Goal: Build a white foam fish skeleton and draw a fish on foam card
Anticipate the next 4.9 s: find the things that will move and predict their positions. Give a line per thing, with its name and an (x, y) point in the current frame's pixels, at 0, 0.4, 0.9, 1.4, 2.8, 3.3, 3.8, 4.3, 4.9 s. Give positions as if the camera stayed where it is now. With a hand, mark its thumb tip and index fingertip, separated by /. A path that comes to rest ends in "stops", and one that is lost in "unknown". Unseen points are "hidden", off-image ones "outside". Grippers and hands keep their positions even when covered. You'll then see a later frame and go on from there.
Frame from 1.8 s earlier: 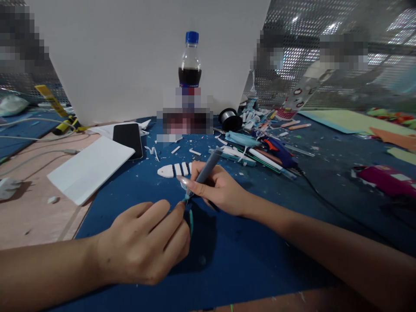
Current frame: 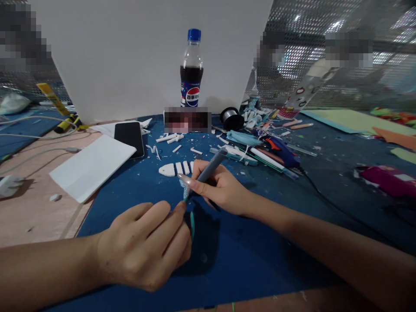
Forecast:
left hand: (188, 228)/(182, 225) (188, 229)/(180, 228) (187, 227)/(179, 227) (188, 228)/(178, 230) (187, 229)/(174, 233) (188, 229)/(175, 232) (186, 227)/(177, 229) (185, 233)/(176, 232) (189, 230)/(174, 236)
right hand: (184, 181)/(204, 187) (184, 180)/(203, 186) (182, 180)/(201, 187) (183, 181)/(200, 188) (182, 184)/(204, 192) (184, 184)/(206, 191) (185, 179)/(203, 186) (182, 186)/(201, 193) (180, 192)/(202, 195)

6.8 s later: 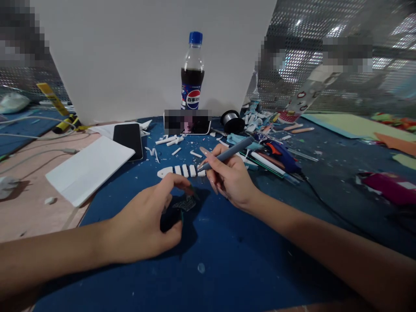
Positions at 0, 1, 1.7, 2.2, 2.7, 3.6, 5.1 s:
grey-blue pen: (228, 153) (218, 171) (215, 174) stops
left hand: (176, 217)/(188, 189) (182, 210)/(183, 186) stops
right hand: (206, 152)/(213, 164) (192, 186)/(210, 186) (190, 185)/(206, 189) (190, 188)/(207, 189) (190, 186)/(206, 188) (189, 187)/(207, 188) (191, 186)/(210, 187)

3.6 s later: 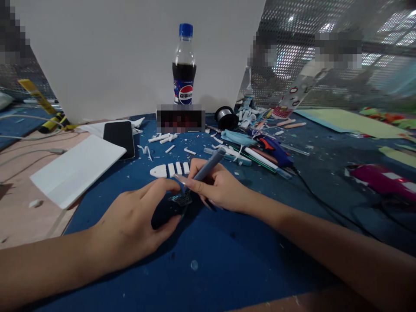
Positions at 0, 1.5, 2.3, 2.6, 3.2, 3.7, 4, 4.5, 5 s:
grey-blue pen: (206, 169) (207, 167) (228, 150) (228, 152) (207, 169) (207, 171) (208, 171) (218, 160) (226, 158)
left hand: (173, 210)/(178, 192) (172, 209)/(179, 192) (172, 207)/(177, 188) (177, 209)/(174, 177) (173, 209)/(177, 182) (173, 208)/(173, 180) (174, 208)/(173, 181) (175, 211)/(174, 181) (162, 192)/(158, 166)
right hand: (181, 184)/(200, 184) (183, 183)/(203, 183) (199, 150)/(210, 161) (200, 155)/(211, 164) (183, 184)/(198, 184) (182, 186)/(198, 187) (184, 184)/(204, 188) (193, 165)/(208, 174) (197, 162)/(204, 164)

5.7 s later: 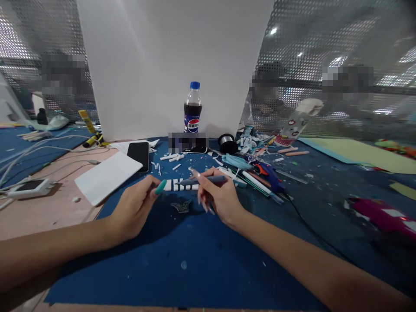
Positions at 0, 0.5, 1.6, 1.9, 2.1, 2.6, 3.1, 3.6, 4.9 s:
grey-blue pen: (211, 179) (203, 184) (196, 188) (197, 188) (198, 187) (197, 189) (201, 187) (202, 178) (182, 202)
left hand: (157, 187)/(160, 195) (173, 215)/(168, 200) (171, 214)/(164, 200) (173, 213)/(165, 199) (173, 212)/(165, 199) (172, 212)/(165, 198) (171, 211)/(164, 198) (163, 190)/(169, 195) (160, 200)/(165, 208)
right hand: (198, 174)/(203, 182) (191, 184)/(196, 190) (185, 188)/(189, 194) (186, 187)/(190, 193) (187, 187)/(193, 194) (187, 188)/(191, 195) (190, 187)/(192, 191) (205, 170)/(204, 177) (185, 204)/(196, 216)

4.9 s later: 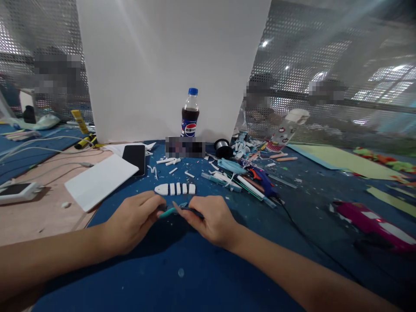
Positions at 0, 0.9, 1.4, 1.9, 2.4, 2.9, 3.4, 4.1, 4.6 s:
grey-blue pen: (180, 207) (164, 166) (159, 172) (163, 168) stops
small foam fish tail piece: (177, 210) (177, 210) (177, 210) (179, 212) (179, 208) (177, 202) (171, 199) stops
blue hot glue gun: (262, 180) (262, 180) (262, 180) (260, 179) (264, 170) (225, 165) (213, 177) stops
left hand: (157, 205)/(162, 213) (149, 172)/(153, 170) (161, 186)/(159, 171) (173, 214)/(176, 200) (169, 211)/(184, 187) (168, 204)/(185, 202) (172, 201)/(172, 192) (170, 203)/(175, 186) (169, 206)/(173, 187)
right hand: (183, 210)/(193, 221) (227, 162)/(234, 158) (249, 165)/(260, 179) (249, 173)/(256, 181) (258, 172)/(263, 179) (219, 174)/(230, 181) (206, 186)/(216, 189) (210, 187)/(217, 186) (210, 186)/(217, 187)

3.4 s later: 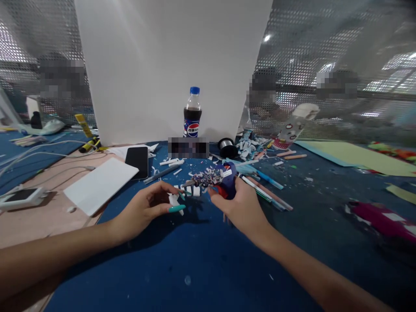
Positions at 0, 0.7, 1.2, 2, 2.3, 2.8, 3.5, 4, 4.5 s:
left hand: (176, 205)/(176, 195) (174, 207)/(179, 189) (173, 211)/(177, 190) (173, 211)/(172, 182) (174, 212)/(173, 182) (173, 211)/(171, 184) stops
right hand: (211, 189)/(222, 191) (216, 190)/(223, 188) (216, 188)/(223, 189) (216, 189)/(223, 193) (215, 188)/(223, 190) (215, 187)/(223, 192) (220, 185)/(225, 191) stops

